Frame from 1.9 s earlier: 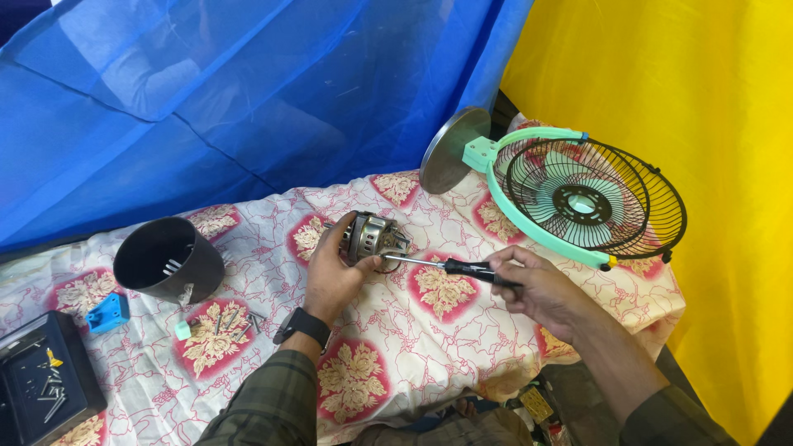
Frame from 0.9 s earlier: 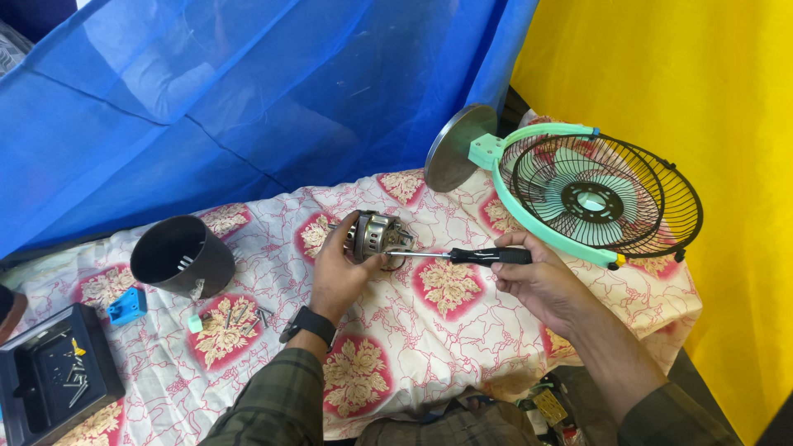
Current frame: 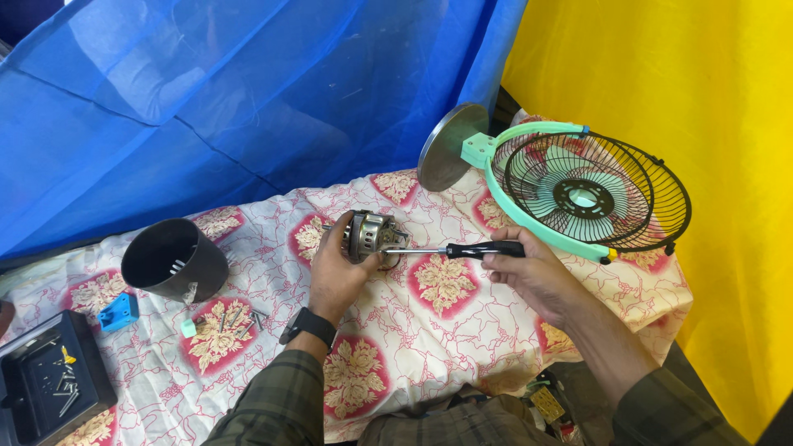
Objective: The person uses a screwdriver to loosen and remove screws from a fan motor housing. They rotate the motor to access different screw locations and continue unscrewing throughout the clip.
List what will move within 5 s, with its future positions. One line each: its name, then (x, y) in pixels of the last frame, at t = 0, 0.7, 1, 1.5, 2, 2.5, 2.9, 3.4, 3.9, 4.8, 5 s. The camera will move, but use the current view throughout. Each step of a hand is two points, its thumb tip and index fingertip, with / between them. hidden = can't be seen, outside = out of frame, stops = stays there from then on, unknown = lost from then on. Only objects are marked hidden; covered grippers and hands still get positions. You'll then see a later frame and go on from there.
black-handled screwdriver: (452, 250) (451, 252) (447, 278) (469, 259) (404, 240) (412, 235) (414, 234) (408, 236) (404, 245) (452, 281) (455, 278)
left hand: (378, 256)/(348, 213) (376, 256)/(344, 212) (380, 256)/(344, 212) (382, 267)/(339, 219) (370, 266)/(341, 223) (366, 267)/(339, 224) (366, 268)/(339, 224) (363, 268)/(336, 223) (358, 268)/(335, 223) (377, 258)/(331, 223) (375, 254)/(331, 222)
right hand: (501, 259)/(496, 252) (490, 267)/(488, 251) (473, 276)/(475, 298) (455, 279)/(466, 279) (384, 254)/(391, 264) (387, 244)/(392, 250) (391, 251)/(390, 250) (387, 242)/(393, 252) (396, 256)/(389, 250) (457, 301)/(452, 285) (457, 294)/(456, 293)

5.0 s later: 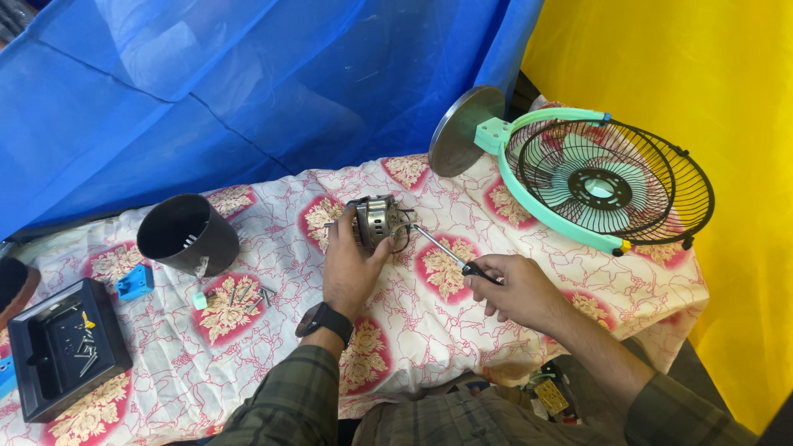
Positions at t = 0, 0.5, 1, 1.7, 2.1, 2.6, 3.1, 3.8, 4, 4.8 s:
black-handled screwdriver: (468, 268) (454, 269) (451, 266) (454, 256) (446, 243) (459, 249) (458, 246) (460, 236) stops
right hand: (470, 284)/(469, 283) (457, 283)/(456, 274) (453, 280)/(453, 270) (484, 239)/(477, 240) (472, 236)/(474, 234) (494, 251)/(486, 251) (497, 251)/(488, 248) (497, 245)/(499, 215) (506, 216)/(498, 228) (492, 235)/(496, 224)

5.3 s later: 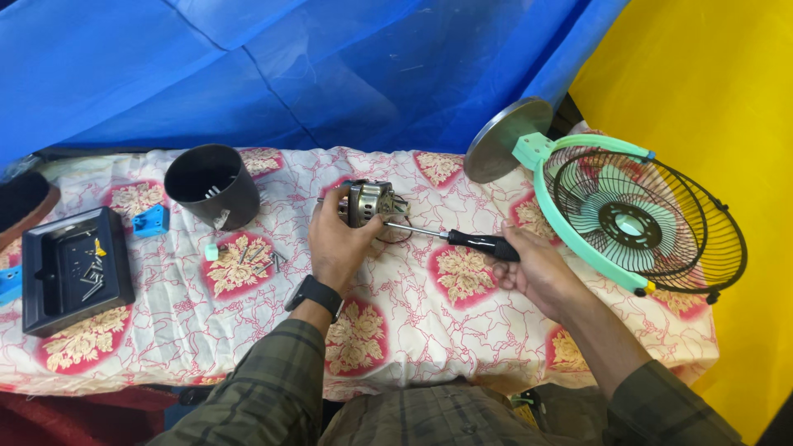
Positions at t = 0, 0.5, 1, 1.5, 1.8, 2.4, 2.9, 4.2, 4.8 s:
right hand: (506, 227)/(497, 243) (491, 228)/(477, 242) (493, 229)/(486, 241) (491, 236)/(489, 229) (492, 241)/(488, 241) (490, 245)/(486, 233) (487, 240)/(489, 222) (492, 237)/(492, 237) (484, 227)/(482, 235)

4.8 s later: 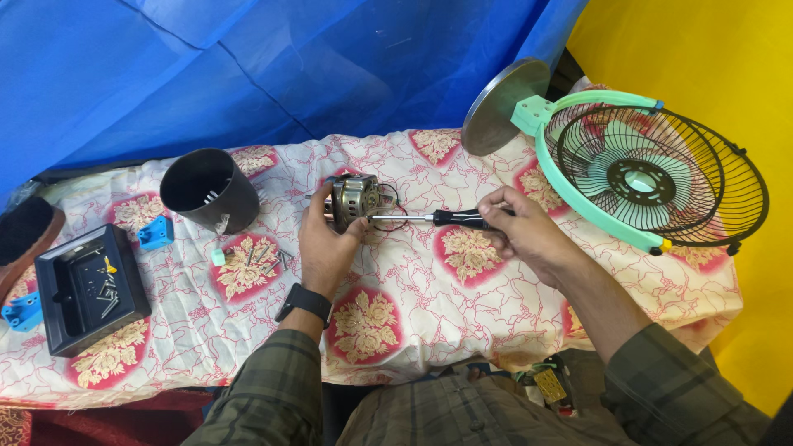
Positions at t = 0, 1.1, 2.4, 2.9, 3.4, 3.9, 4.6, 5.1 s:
black-handled screwdriver: (440, 217) (444, 222) (447, 222) (445, 227) (442, 254) (473, 230) (453, 226) (453, 226)
right hand: (480, 206)/(480, 215) (485, 202)/(477, 225) (480, 213)/(475, 223) (476, 229)/(471, 230) (454, 275)/(446, 261) (474, 255)/(489, 227) (382, 220)/(383, 228) (381, 220)/(381, 219)

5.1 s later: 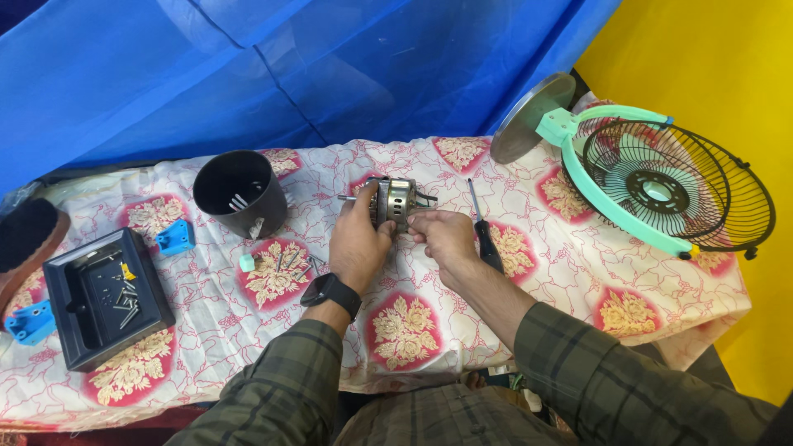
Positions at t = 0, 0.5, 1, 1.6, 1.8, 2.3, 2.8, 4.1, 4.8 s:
black-handled screwdriver: (481, 227) (481, 227) (481, 227) (481, 227) (481, 227) (482, 228) (484, 229) (471, 244) (467, 240)
right hand: (411, 220)/(410, 220) (414, 213)/(411, 222) (412, 216)/(410, 223) (412, 218)/(418, 220) (411, 218)/(417, 217) (441, 219)/(454, 200) (478, 237)/(488, 235) (471, 256)/(468, 242) (484, 249)/(476, 244)

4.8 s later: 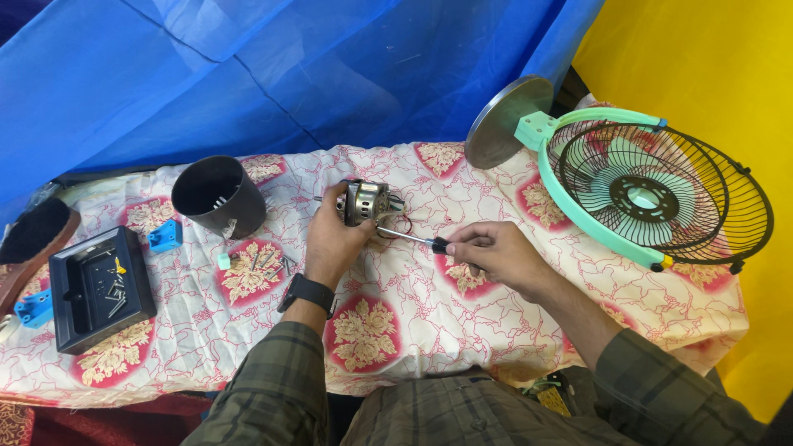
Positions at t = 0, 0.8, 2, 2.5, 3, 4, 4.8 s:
black-handled screwdriver: (439, 245) (448, 243) (446, 242) (446, 236) (447, 225) stops
right hand: (454, 254)/(449, 249) (464, 258)/(458, 243) (462, 259)/(455, 239) (482, 226)/(481, 222) (479, 214)/(476, 221) (499, 237)/(499, 220) (498, 224)/(495, 217)

